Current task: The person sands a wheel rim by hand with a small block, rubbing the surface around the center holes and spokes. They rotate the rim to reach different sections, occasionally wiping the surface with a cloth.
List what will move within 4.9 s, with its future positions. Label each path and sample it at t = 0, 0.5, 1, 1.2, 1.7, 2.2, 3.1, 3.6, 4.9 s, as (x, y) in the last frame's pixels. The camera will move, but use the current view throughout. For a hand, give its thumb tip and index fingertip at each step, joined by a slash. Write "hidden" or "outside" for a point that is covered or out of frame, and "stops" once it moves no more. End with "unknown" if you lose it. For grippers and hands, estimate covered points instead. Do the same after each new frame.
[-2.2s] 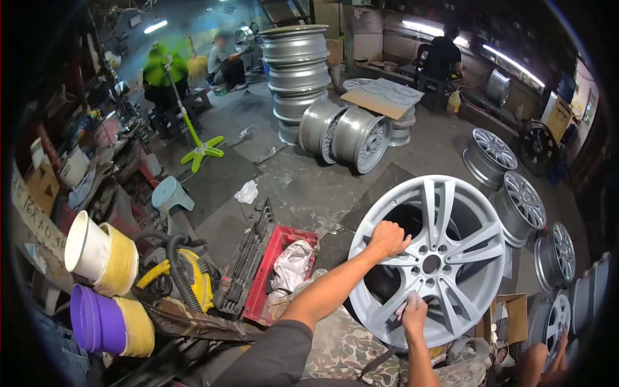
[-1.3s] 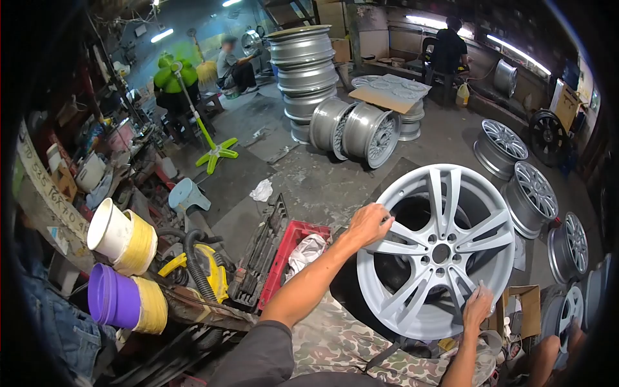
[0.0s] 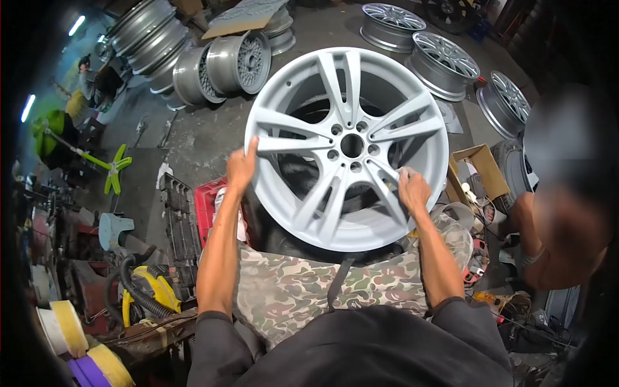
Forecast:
light gray double-spoke wheel rim: (352, 146) (351, 151) (349, 153) (347, 153) (344, 154) (346, 154) (344, 154) stops
small sanding block: (403, 173) (384, 180) (362, 176) (367, 186) (363, 176) (363, 172) (360, 175) (353, 179) (359, 171)
left hand: (256, 139)/(251, 156) (267, 116)/(256, 116) (307, 141)/(302, 130) (299, 130)/(289, 126) (280, 112)/(273, 115) (265, 106)/(252, 104) (263, 109)/(258, 118) stops
right hand: (402, 169)/(401, 174) (383, 180)/(383, 179) (365, 187)/(361, 176) (371, 200)/(366, 187) (372, 197)/(363, 178) (370, 187)/(365, 172) (365, 186)/(360, 174) (359, 188)/(354, 185) (357, 177)/(357, 173)

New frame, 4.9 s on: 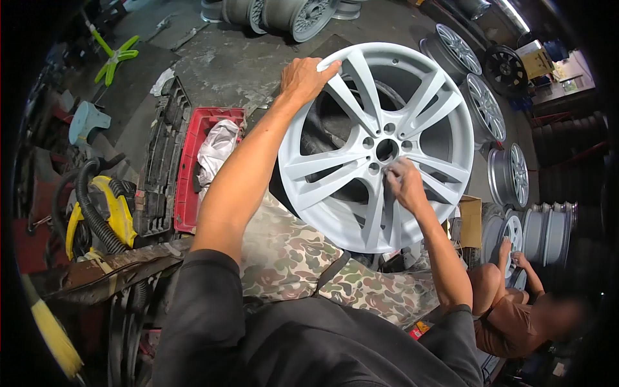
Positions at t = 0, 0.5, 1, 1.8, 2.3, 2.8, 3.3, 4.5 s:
small sanding block: (392, 170) (388, 164) (398, 181) (388, 174) (414, 167) (404, 152) (406, 156) (399, 193)
right hand: (388, 175)/(388, 171) (386, 173)/(387, 172) (392, 180)/(393, 178) (384, 172)/(384, 168) (412, 168)/(412, 165) (399, 157)/(404, 149) (406, 158)/(408, 151) (398, 211)/(397, 189)

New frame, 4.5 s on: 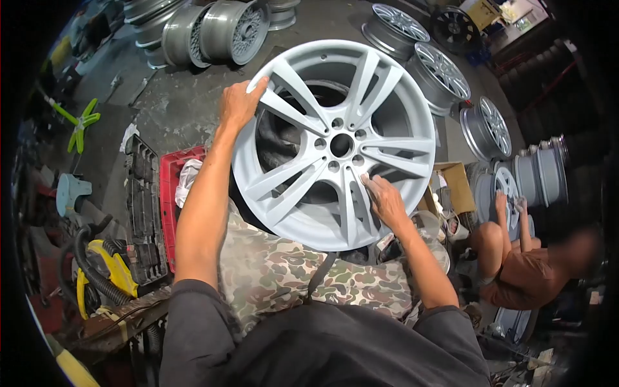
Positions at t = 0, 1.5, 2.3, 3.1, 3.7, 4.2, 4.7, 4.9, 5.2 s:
small sanding block: (368, 182) (364, 176) (371, 190) (372, 173) (371, 170) (369, 168) (357, 167) (369, 187) (390, 201)
left hand: (265, 79)/(254, 89) (266, 78)/(254, 85) (266, 77)/(255, 85) (265, 76)/(254, 82) (265, 78)/(252, 82) (265, 77)/(253, 83) (265, 77)/(253, 84) (261, 80)/(249, 91) (243, 90)/(231, 106)
right hand: (372, 199)/(364, 179) (366, 180)/(361, 176) (369, 188)/(367, 191) (367, 174)/(363, 179) (372, 171)/(370, 174) (367, 168)/(361, 170) (361, 174)/(354, 167) (370, 191)/(364, 185) (385, 207)/(381, 202)

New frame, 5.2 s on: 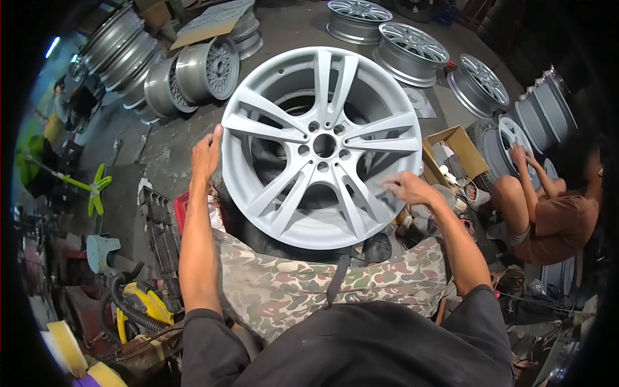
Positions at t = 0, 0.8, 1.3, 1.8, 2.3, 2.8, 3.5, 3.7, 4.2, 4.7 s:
light gray double-spoke wheel rim: (324, 146) (325, 145) (320, 137) (318, 143) (312, 144) (310, 143) (309, 145) (311, 144) (315, 144) (316, 146)
small sanding block: (389, 186) (376, 138) (372, 158) (355, 180) (333, 178) (335, 176) (325, 171) (323, 170) (326, 167) (389, 161)
left hand: (216, 126)/(214, 142) (259, 213)/(272, 229) (227, 158)/(224, 169) (244, 138)/(234, 136) (295, 154)/(286, 149) (251, 143)/(245, 147) (292, 167)/(284, 159) (312, 182)/(305, 180) (317, 195)/(315, 188) (325, 182)/(324, 179)
right hand: (385, 192)/(380, 189) (372, 136)/(375, 139) (369, 155)/(367, 156) (354, 183)/(352, 179) (341, 191)/(334, 176) (342, 188)/(336, 173) (323, 178)/(327, 175) (325, 174)/(331, 174) (322, 167)/(330, 176) (384, 156)/(380, 154)

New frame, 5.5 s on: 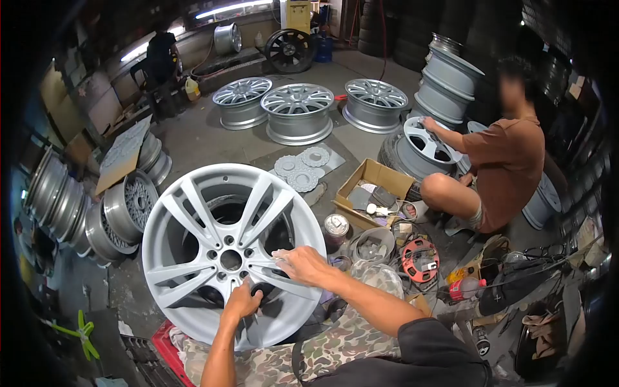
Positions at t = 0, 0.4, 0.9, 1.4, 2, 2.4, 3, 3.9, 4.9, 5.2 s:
light gray double-spoke wheel rim: (230, 260) (231, 261) (219, 268) stops
small sanding block: (281, 259) (265, 272) (265, 264) (254, 270) (260, 274) (259, 274) (253, 271) (250, 265) (242, 263) (250, 275)
left hand: (260, 293)/(246, 278) (260, 296)/(248, 280) (162, 249)/(162, 250) (217, 274)/(196, 259) (167, 266)/(162, 268) (146, 260)/(151, 269) stops
right hand: (279, 264)/(275, 254) (263, 273)/(261, 265) (265, 266)/(260, 263) (255, 271)/(252, 268) (259, 275)/(258, 274) (263, 275)/(258, 271) (265, 278)/(257, 279) (252, 268)/(249, 264) (253, 275)/(249, 270) (261, 287)/(260, 284)

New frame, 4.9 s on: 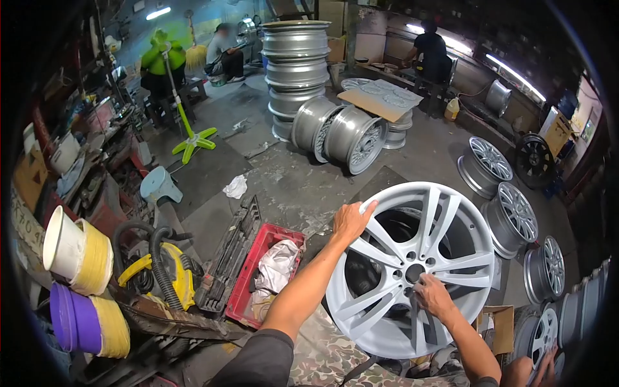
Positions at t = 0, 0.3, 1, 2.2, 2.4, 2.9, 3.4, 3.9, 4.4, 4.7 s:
small sanding block: (420, 283) (415, 295) (414, 308) (409, 294) (410, 298) (408, 295) stops
right hand: (416, 298)/(418, 292) (411, 310)/(412, 308) (413, 321)/(414, 307) (405, 294)/(404, 300) (407, 296)/(409, 297) (403, 292)/(402, 301) (408, 304)/(410, 303) (401, 295)/(402, 299) (406, 291)/(398, 292) (412, 288)/(406, 288)

